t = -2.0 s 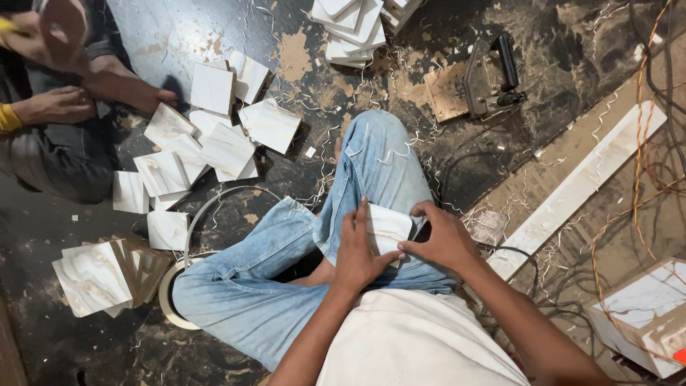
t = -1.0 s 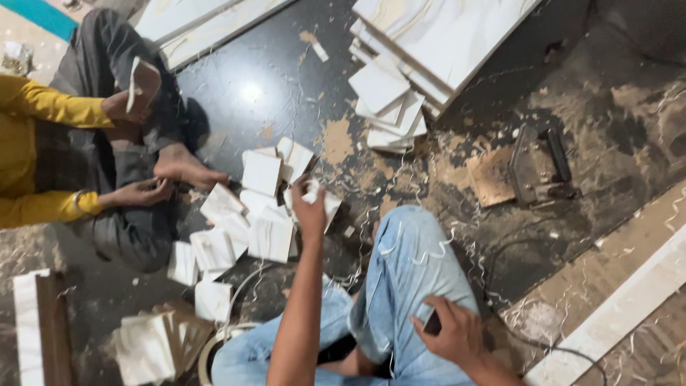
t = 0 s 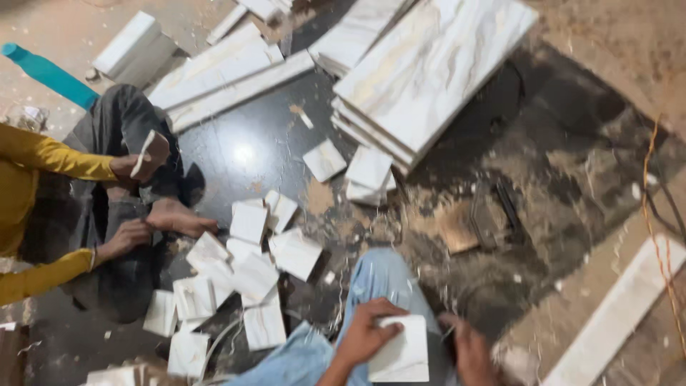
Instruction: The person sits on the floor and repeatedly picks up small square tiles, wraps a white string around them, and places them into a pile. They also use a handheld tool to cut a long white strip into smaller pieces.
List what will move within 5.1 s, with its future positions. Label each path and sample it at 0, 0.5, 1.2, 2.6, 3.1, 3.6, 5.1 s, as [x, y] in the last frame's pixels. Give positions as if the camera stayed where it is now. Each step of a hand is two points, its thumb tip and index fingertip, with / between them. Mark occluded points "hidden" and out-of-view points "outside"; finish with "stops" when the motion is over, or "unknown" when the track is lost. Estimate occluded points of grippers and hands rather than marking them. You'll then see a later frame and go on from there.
white marbled square tile: [399, 348] [418, 362] [418, 364] [427, 378] [423, 372] [396, 360] [253, 256]
white marbled square tile: [369, 167] [369, 167] [369, 167] [369, 167] [369, 167] [369, 167] [358, 215]
flat dark metal blade: [450, 341] [465, 355] [519, 333] [494, 296] [498, 313] hidden [406, 351]
left hand: [402, 329]/[406, 315] [419, 343]/[422, 331] [421, 345]/[423, 334] [425, 353]/[422, 340] [405, 371]/[393, 333] [376, 358]/[363, 320] [340, 219]/[342, 203]
right hand: [454, 320]/[444, 309] [450, 329]/[446, 323] [441, 331]/[440, 322] [446, 337]/[438, 332] [434, 336]/[430, 328] [408, 310]/[417, 317] [403, 331]/[404, 334]

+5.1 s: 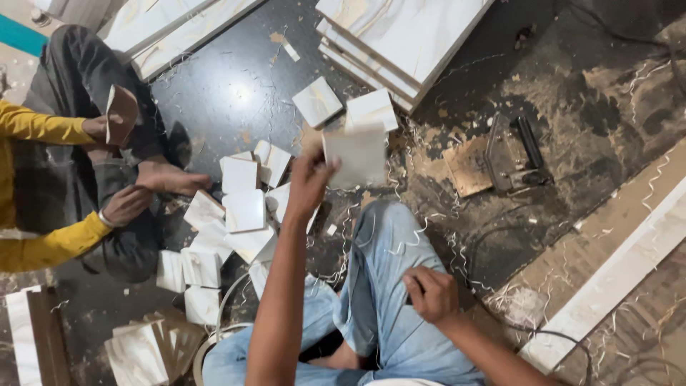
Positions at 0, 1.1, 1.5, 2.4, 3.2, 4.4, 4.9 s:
white marbled square tile: [355, 160] [427, 330] [423, 330] [425, 328] [422, 326] [227, 235] [198, 199]
flat dark metal blade: [413, 294] [535, 292] [511, 262] [514, 248] [490, 250] [455, 294] [434, 304]
left hand: [336, 165]/[338, 146] [427, 300]/[430, 293] [410, 304]/[398, 277] [435, 290]/[424, 274] [409, 291]/[405, 269] [252, 248]/[241, 241] [328, 136]/[305, 104]
right hand: [409, 276]/[410, 278] [452, 288]/[450, 276] [439, 287]/[438, 276] [440, 279]/[441, 268] [420, 272]/[417, 263] [446, 273]/[453, 277] [426, 291]/[428, 292]

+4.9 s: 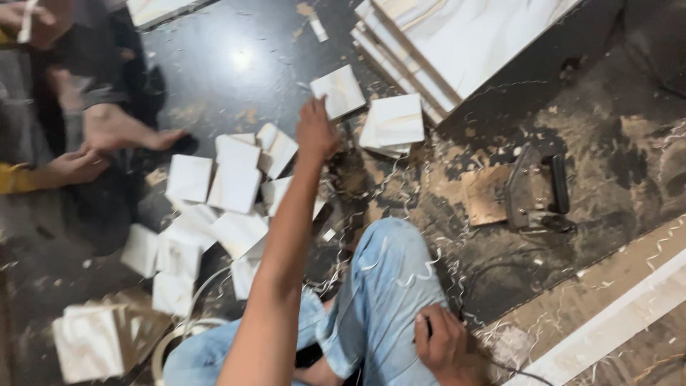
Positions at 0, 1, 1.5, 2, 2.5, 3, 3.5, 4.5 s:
white marbled square tile: [338, 92] [420, 360] [409, 348] [420, 337] [426, 343] [417, 338] [425, 333] [428, 342]
flat dark metal blade: [427, 327] [471, 323] [457, 377] [465, 336] [511, 296] [458, 356] [464, 326] [497, 285]
left hand: [342, 127]/[324, 89] [388, 342]/[421, 328] [395, 321]/[391, 300] [410, 314]/[408, 292] [414, 309]/[412, 282] [402, 321]/[393, 298] [408, 313]/[397, 284] [408, 317]/[407, 282]
right hand: [420, 313]/[422, 313] [475, 295]/[465, 293] [438, 347]/[434, 347] [456, 305]/[455, 299] [430, 293]/[426, 284] [445, 336]/[447, 326] [451, 299]/[453, 289] [416, 281]/[418, 270]

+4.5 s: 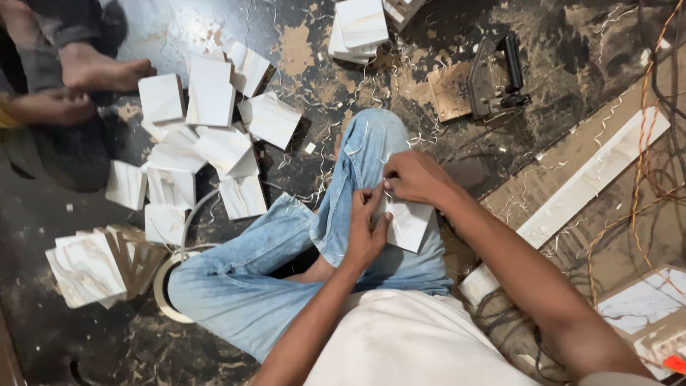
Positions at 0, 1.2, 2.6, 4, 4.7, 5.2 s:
white marbled square tile: [405, 223] [208, 157] [109, 36] stops
white marbled square tile: [361, 23] [361, 23] [355, 79] [390, 207] [385, 217] [390, 215]
flat dark metal blade: [463, 175] [426, 213] [401, 232] [477, 193] [417, 206] [480, 222]
left hand: [388, 216]/[383, 184] [219, 184]/[207, 177] [323, 93]/[316, 64] [381, 187]/[380, 173] [399, 176]/[395, 166] [379, 211]/[389, 183]
right hand: [392, 185]/[393, 177] [408, 212]/[418, 216] [396, 216]/[395, 219] [404, 194]/[403, 184] [411, 194]/[409, 187] [407, 202]/[408, 193]

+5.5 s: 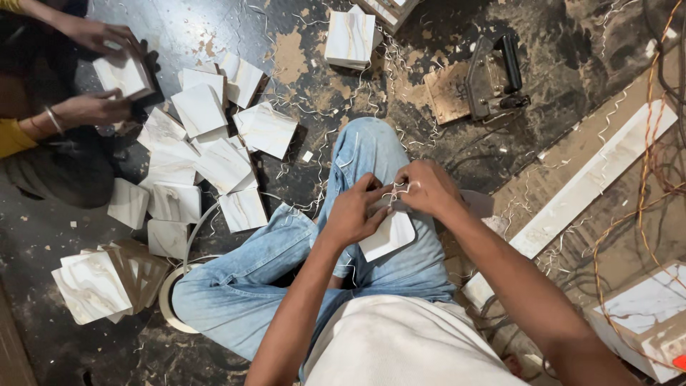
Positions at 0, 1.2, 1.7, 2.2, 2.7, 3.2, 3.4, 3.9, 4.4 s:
white marbled square tile: [386, 231] [145, 94] stops
white marbled square tile: [349, 38] [349, 38] [350, 56] [377, 76] [325, 81] [400, 234] [394, 232] [395, 232] [393, 240]
flat dark metal blade: [475, 204] [410, 242] [403, 245] [403, 240] [408, 233] [442, 258] [438, 259] [443, 237] [487, 224]
left hand: [389, 211]/[391, 187] [318, 130]/[318, 133] [337, 74]/[330, 71] [363, 94]/[363, 73] [285, 71]/[295, 58] [385, 219]/[378, 189] [384, 227]/[381, 194] [384, 217]/[375, 195] [401, 217]/[405, 207]
right hand: [395, 191]/[398, 182] [406, 225]/[407, 224] [397, 230]/[401, 232] [398, 222]/[402, 225] [404, 212]/[403, 214] [434, 230]/[431, 223] [426, 224]/[422, 220] [423, 222]/[420, 213] [416, 212]/[417, 202]

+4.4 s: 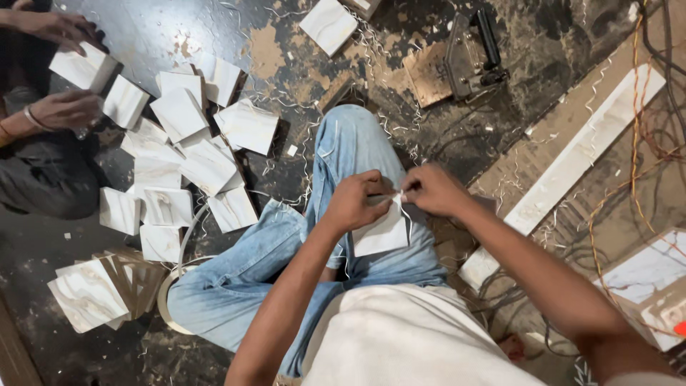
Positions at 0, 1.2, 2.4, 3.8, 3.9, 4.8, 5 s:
white marbled square tile: [381, 227] [384, 220] [154, 173] stops
white marbled square tile: [334, 92] [334, 92] [334, 92] [387, 205] [390, 202] [395, 208] [397, 215]
flat dark metal blade: [477, 205] [432, 208] [405, 232] [454, 226] [441, 214] [449, 227] [448, 244]
left hand: [388, 205]/[391, 194] [372, 210]/[346, 169] [300, 154]/[295, 151] [375, 210]/[353, 178] [377, 210]/[357, 180] [375, 207]/[379, 176] [375, 217]/[375, 186]
right hand: [405, 198]/[406, 189] [388, 167]/[388, 168] [389, 220]/[396, 226] [436, 189]/[430, 186] [428, 184]/[423, 180] [431, 200]/[427, 197] [431, 215]/[430, 213]

